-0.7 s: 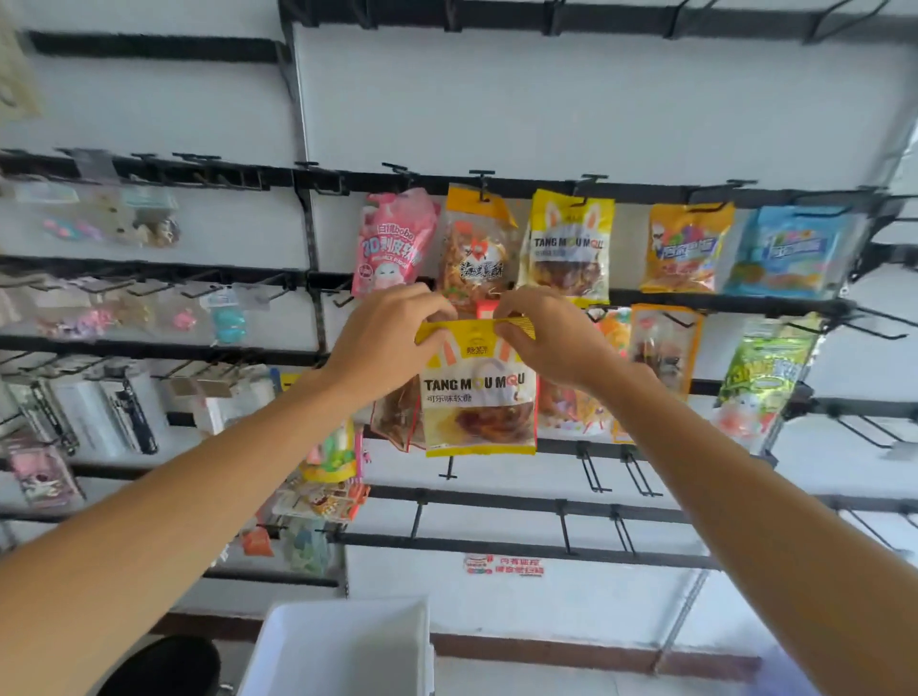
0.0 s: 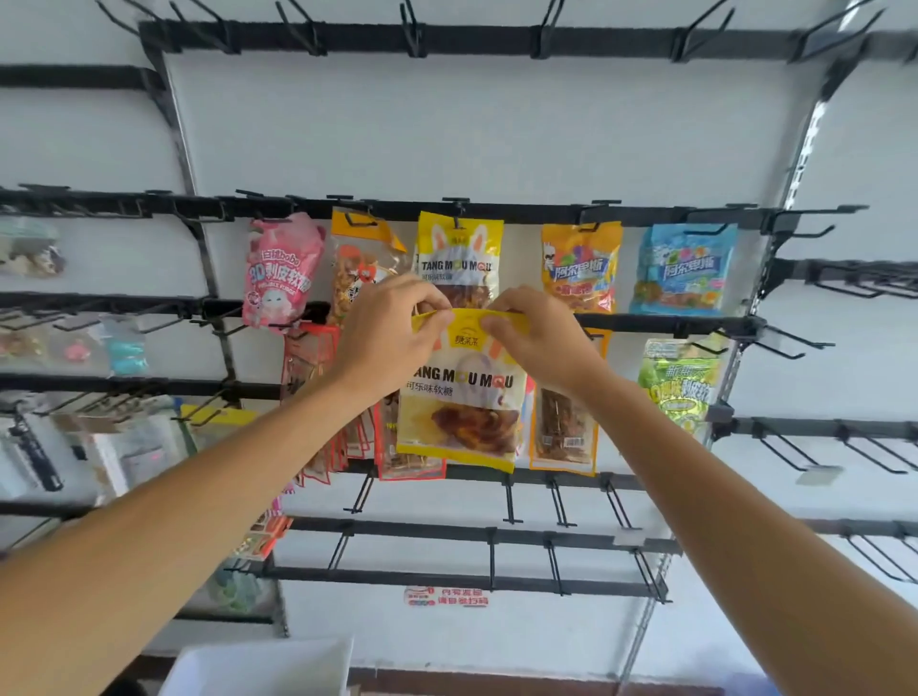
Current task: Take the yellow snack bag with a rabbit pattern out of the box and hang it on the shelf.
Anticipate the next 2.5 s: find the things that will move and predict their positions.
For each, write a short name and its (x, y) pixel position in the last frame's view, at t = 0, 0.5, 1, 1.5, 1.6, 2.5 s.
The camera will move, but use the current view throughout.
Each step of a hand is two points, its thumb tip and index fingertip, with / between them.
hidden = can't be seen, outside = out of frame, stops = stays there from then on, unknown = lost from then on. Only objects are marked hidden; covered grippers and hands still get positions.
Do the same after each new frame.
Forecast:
yellow snack bag with rabbit pattern: (463, 390) (462, 321) (453, 278) stops
left hand: (451, 310)/(449, 318) (431, 316)/(450, 279) (433, 281)/(449, 242) (441, 265)/(453, 226) (440, 265)/(452, 227) (450, 290)/(456, 253)
right hand: (486, 316)/(486, 320) (477, 256)/(476, 257) (469, 219)/(467, 223) stops

